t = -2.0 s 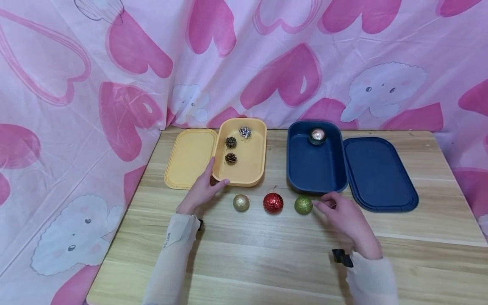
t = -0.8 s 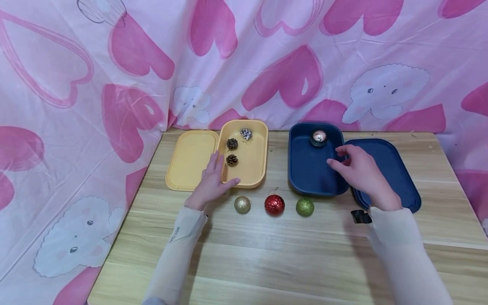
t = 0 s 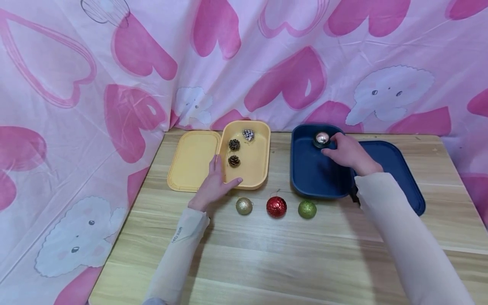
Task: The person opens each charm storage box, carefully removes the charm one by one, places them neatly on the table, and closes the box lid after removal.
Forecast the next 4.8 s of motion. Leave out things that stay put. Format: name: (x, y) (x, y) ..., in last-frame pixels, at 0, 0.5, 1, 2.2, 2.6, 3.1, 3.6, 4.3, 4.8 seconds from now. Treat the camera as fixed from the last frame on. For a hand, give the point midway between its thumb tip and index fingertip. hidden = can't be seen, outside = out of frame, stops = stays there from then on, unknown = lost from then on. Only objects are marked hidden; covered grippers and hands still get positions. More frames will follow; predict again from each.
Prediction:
shiny gold ball ornament: (322, 140) (321, 140) (319, 139) (310, 149) (308, 153) (308, 155) (311, 157) (314, 146) (315, 145)
right hand: (329, 145) (326, 140) (320, 140) (312, 146) (308, 150) (308, 152) (311, 155) (312, 146) (314, 145)

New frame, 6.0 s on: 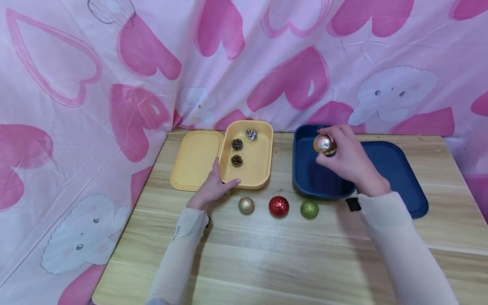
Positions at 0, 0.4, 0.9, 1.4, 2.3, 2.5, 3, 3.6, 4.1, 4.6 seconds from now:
shiny gold ball ornament: (325, 145) (329, 148) (340, 155) (347, 163) (353, 186) (354, 192) (355, 204) (351, 213) (347, 218) (345, 221)
right hand: (323, 144) (327, 147) (338, 154) (347, 163) (355, 188) (356, 192) (358, 205) (354, 214) (350, 219) (347, 221)

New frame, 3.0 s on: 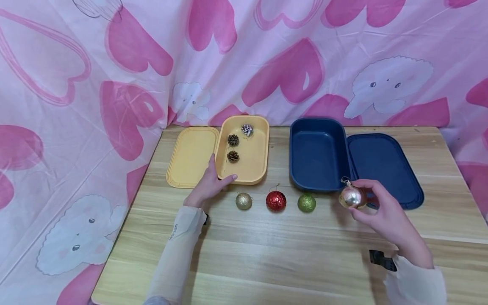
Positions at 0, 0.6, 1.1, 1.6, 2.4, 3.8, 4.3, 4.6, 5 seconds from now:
shiny gold ball ornament: (352, 198) (348, 207) (344, 212) (342, 215) (340, 212) (328, 207) (322, 209) (322, 208) (331, 209)
right hand: (354, 199) (351, 208) (347, 213) (344, 215) (341, 211) (335, 206) (329, 206) (328, 209) (336, 208)

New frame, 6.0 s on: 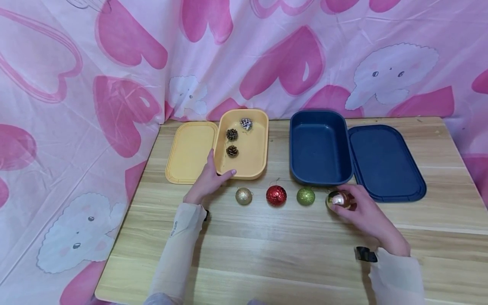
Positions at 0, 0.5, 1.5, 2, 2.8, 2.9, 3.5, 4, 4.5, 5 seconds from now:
right hand: (338, 200) (339, 199) (356, 179) (344, 169) (334, 169) stops

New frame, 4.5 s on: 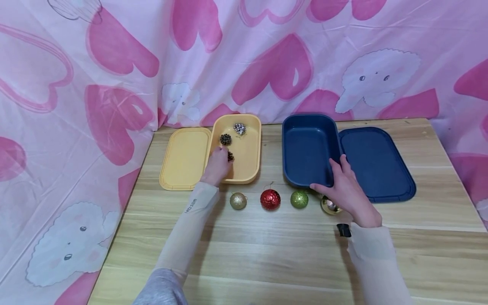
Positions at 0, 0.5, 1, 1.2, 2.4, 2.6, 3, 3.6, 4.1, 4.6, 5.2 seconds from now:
brown pine cone ornament: (230, 156) (230, 156) (231, 151) (232, 151) (228, 150) (231, 153) (235, 159) (240, 173) (237, 187) (237, 200) (243, 211)
left hand: (229, 156) (232, 156) (235, 151) (236, 150) (232, 148) (234, 151) (239, 159) (242, 173) (241, 188) (241, 203) (246, 213)

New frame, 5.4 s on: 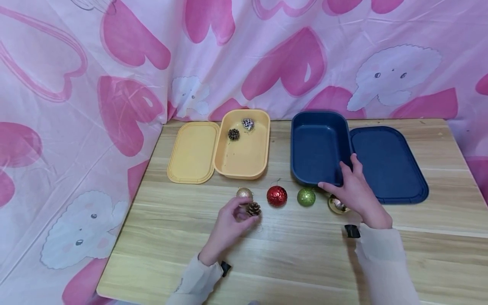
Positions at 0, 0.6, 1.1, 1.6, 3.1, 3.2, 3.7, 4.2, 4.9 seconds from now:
brown pine cone ornament: (253, 209) (259, 215) stops
left hand: (257, 213) (260, 219) (264, 221) (262, 219) (262, 216) (262, 216) (262, 216) (259, 216) (248, 206)

